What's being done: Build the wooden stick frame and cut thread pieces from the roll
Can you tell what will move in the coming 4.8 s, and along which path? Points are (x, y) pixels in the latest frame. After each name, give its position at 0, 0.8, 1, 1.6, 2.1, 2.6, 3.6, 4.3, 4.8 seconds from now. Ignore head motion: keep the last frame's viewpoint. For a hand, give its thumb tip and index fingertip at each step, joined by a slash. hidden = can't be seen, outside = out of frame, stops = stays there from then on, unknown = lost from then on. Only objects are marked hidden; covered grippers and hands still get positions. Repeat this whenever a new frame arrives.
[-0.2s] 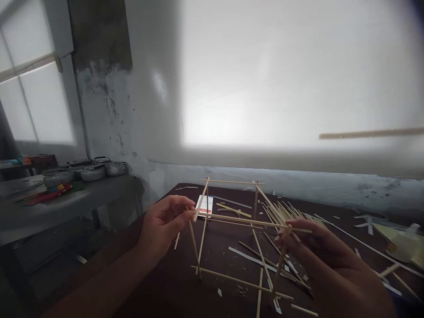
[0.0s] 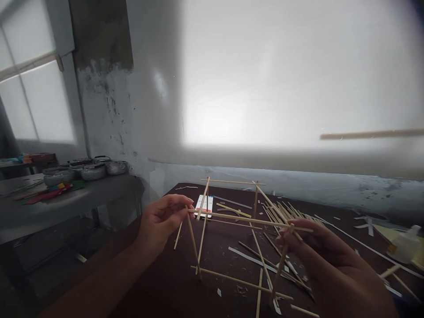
left hand: (188, 207)/(190, 204) (190, 209)/(190, 204) (188, 211)/(192, 200) (188, 200)/(190, 195) (197, 205)/(197, 204) (189, 209)/(192, 201) (198, 217)/(198, 207) (194, 215)/(194, 208) (194, 213)/(193, 204)
right hand: (282, 229)/(289, 221) (279, 231)/(286, 223) (280, 231)/(285, 224) (280, 231)/(284, 221) (279, 227)/(283, 219) (285, 229)/(288, 215) (287, 236)/(292, 225) (292, 239)/(299, 223) (289, 233)/(295, 224)

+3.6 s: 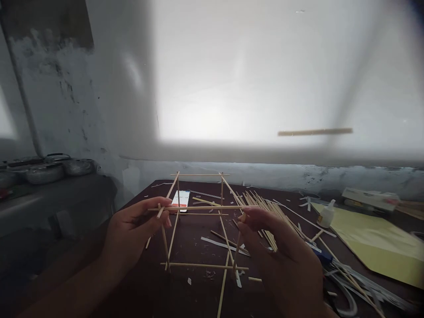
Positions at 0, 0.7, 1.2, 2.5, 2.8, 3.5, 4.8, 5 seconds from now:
left hand: (166, 212)/(167, 202) (162, 210)/(163, 204) (161, 209)/(161, 200) (105, 207)/(112, 187) (172, 264)/(188, 258) (120, 265)/(114, 277) (167, 249)/(167, 254) (166, 251)/(167, 253)
right hand: (243, 219)/(246, 208) (246, 220)/(252, 207) (244, 216)/(250, 207) (242, 223)/(248, 211) (245, 222)/(249, 209) (231, 243)/(235, 245) (229, 235)/(228, 223) (229, 237)/(227, 227)

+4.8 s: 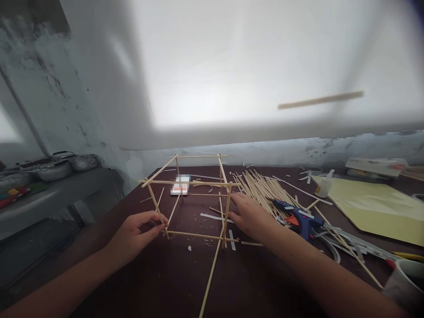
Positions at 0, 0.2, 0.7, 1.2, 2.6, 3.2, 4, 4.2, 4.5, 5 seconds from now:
blue hot glue gun: (303, 220) (303, 220) (303, 220) (303, 220) (286, 220) (293, 219) (312, 189) (298, 174) (282, 187) (319, 180)
left hand: (166, 223)/(167, 228) (165, 225)/(167, 227) (163, 229)/(167, 228) (164, 227)/(167, 232) (210, 239)/(215, 224) (202, 250)/(212, 233) (197, 242)/(209, 238) (198, 212)/(209, 206) (213, 178)/(215, 170) (305, 293)/(295, 238)
right hand: (226, 209)/(225, 200) (225, 211)/(223, 203) (235, 228)/(229, 232) (241, 238)/(231, 242) (265, 209)/(277, 220) (293, 228)/(311, 236) (309, 206)/(306, 202) (294, 198)/(290, 194) (270, 202)/(277, 205) (290, 184)/(297, 198)

